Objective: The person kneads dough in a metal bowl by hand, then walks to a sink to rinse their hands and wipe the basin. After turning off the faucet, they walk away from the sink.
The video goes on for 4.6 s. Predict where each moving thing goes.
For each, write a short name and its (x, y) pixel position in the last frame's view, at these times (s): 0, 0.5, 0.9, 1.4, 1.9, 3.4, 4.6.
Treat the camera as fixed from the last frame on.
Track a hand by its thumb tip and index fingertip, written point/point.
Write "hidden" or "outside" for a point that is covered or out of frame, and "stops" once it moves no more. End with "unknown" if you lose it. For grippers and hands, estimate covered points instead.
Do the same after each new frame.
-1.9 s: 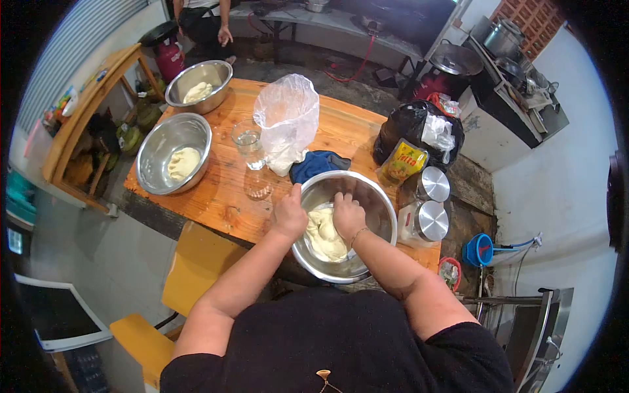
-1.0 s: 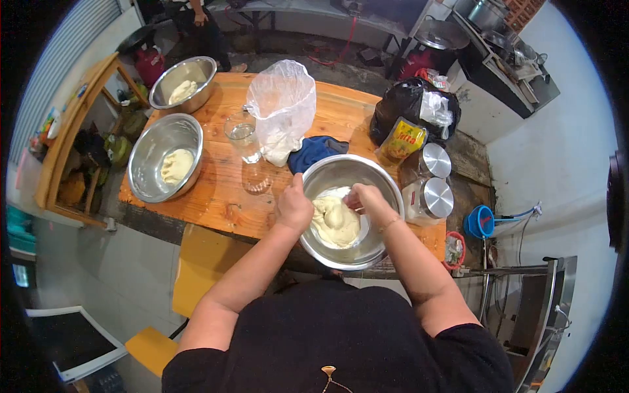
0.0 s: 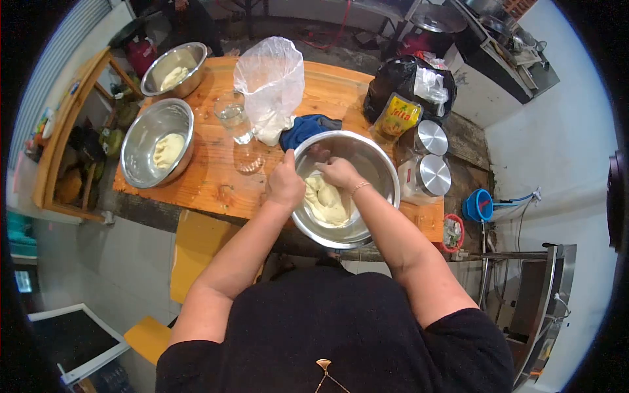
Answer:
lump of pale dough: (326, 200) (329, 214) (325, 205) (325, 192) (332, 194) (323, 193) (326, 199)
left hand: (294, 172)/(290, 151) (296, 175)/(297, 155) (296, 175)/(297, 152) (299, 175)/(297, 149) (298, 173)/(296, 147) (294, 169)/(289, 147) (284, 179)/(278, 160)
right hand: (318, 163)/(325, 168) (344, 214)/(345, 213) (332, 199)/(332, 196) (334, 169)/(334, 166) (348, 171)/(349, 173) (316, 182)/(316, 178) (297, 195)/(302, 189)

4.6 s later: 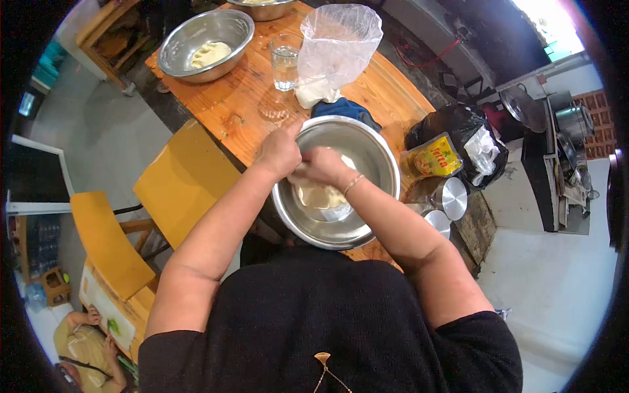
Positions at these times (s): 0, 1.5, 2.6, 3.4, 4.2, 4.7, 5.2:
large steel mixing bowl: (336, 183) (335, 182) (337, 185) (337, 186) (338, 188) (340, 199) (340, 199)
lump of pale dough: (320, 187) (319, 182) (310, 202) (321, 181) (319, 187) (329, 212) (323, 203)
left hand: (293, 141)/(300, 121) (290, 142)/(299, 122) (293, 143)/(302, 124) (292, 146)/(300, 124) (296, 146)/(306, 124) (302, 154)/(311, 134) (302, 155)/(310, 134)
right hand: (296, 164)/(304, 163) (327, 165)/(331, 159) (327, 217)/(328, 216) (335, 169)/(334, 164) (300, 154)/(307, 153) (351, 229)/(347, 224) (337, 206)/(336, 202)

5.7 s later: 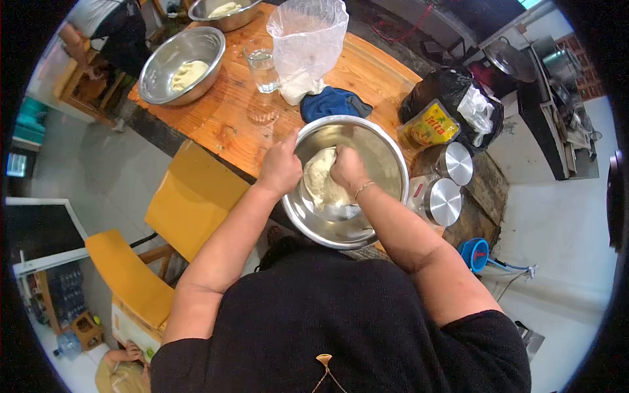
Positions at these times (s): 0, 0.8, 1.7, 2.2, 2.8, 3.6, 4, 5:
lump of pale dough: (325, 177) (332, 178) (331, 187) (333, 175) (341, 183) (348, 212) (341, 199) (343, 178)
left hand: (293, 153)/(297, 127) (296, 154)/(297, 131) (298, 156)/(302, 129) (296, 154)/(300, 130) (300, 154)/(306, 130) (302, 155)/(306, 129) stops
right hand: (338, 159)/(336, 156) (342, 156)/(346, 163) (331, 185)/(330, 184) (335, 161)/(334, 163) (366, 171)/(367, 177) (365, 221)/(364, 216) (352, 200)/(351, 196) (339, 164)/(341, 162)

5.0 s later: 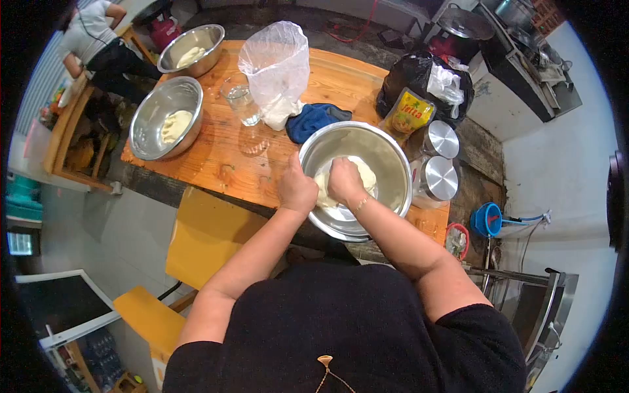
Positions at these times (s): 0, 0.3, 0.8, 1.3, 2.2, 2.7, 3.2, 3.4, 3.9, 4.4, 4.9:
lump of pale dough: (342, 184) (339, 185) (333, 183) (323, 203) (327, 179) stops
left hand: (304, 174)/(295, 151) (303, 173)/(297, 150) (300, 173)/(292, 149) (299, 174)/(294, 154) (296, 172)/(292, 150) (297, 172)/(294, 154) (320, 202)/(314, 193) outside unknown
right hand: (336, 173)/(336, 170) (354, 189)/(353, 184) (347, 159)/(352, 167) (333, 215)/(335, 214) (336, 156)/(338, 155) stops

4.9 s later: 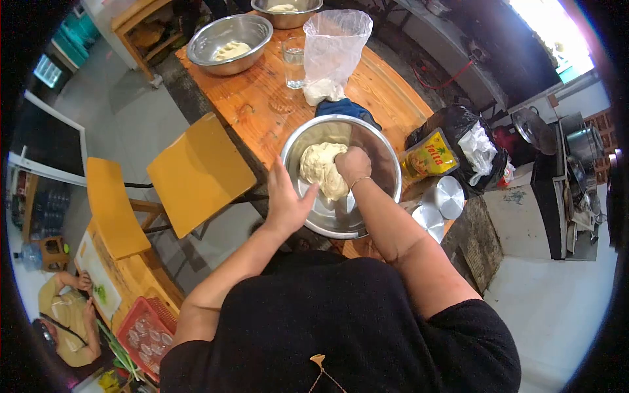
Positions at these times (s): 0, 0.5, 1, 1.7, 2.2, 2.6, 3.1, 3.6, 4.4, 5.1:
lump of pale dough: (324, 170) (324, 170) (322, 172) (316, 190) (317, 175) (323, 177) (348, 188) stops
dark-framed eyeglasses: hidden hidden hidden hidden hidden hidden hidden hidden outside (412, 378)
left hand: (313, 183)/(277, 153) (292, 177)/(273, 147) (288, 175)/(277, 144) (286, 165)/(283, 134) (290, 159)/(288, 125) (296, 154)/(293, 125) (308, 125)/(305, 97) unknown
right hand: (342, 154)/(345, 154) (338, 165)/(342, 170) (316, 150)/(333, 148) (326, 203)/(333, 203) (320, 173)/(327, 171) (325, 180)/(330, 178) (372, 229)/(374, 224) (408, 335)/(410, 329) (346, 367)/(350, 365) outside

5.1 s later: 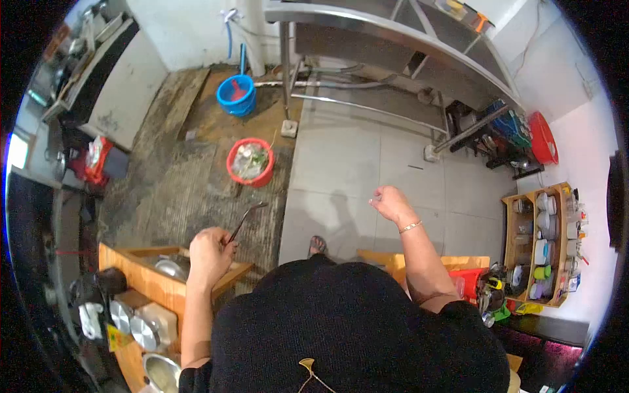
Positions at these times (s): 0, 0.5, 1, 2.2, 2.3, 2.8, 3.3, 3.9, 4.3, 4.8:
dark-framed eyeglasses: (241, 224) (248, 193) hidden hidden hidden hidden hidden hidden hidden hidden
left hand: (231, 243)/(225, 239) (243, 209)/(239, 207) (229, 184)/(226, 185) (269, 166)/(266, 171) (270, 166)/(266, 171) (272, 170)/(269, 175) (273, 176)/(270, 181) (276, 183)/(274, 187) (278, 183)/(275, 188) (281, 184)/(280, 189)
right hand: (370, 199)/(377, 193) (394, 131)/(396, 131) (420, 11)/(415, 16) outside outside outside (381, 7)/(383, 11) (351, 5)/(350, 4) (351, 13)/(351, 13) (348, 15)/(349, 17)

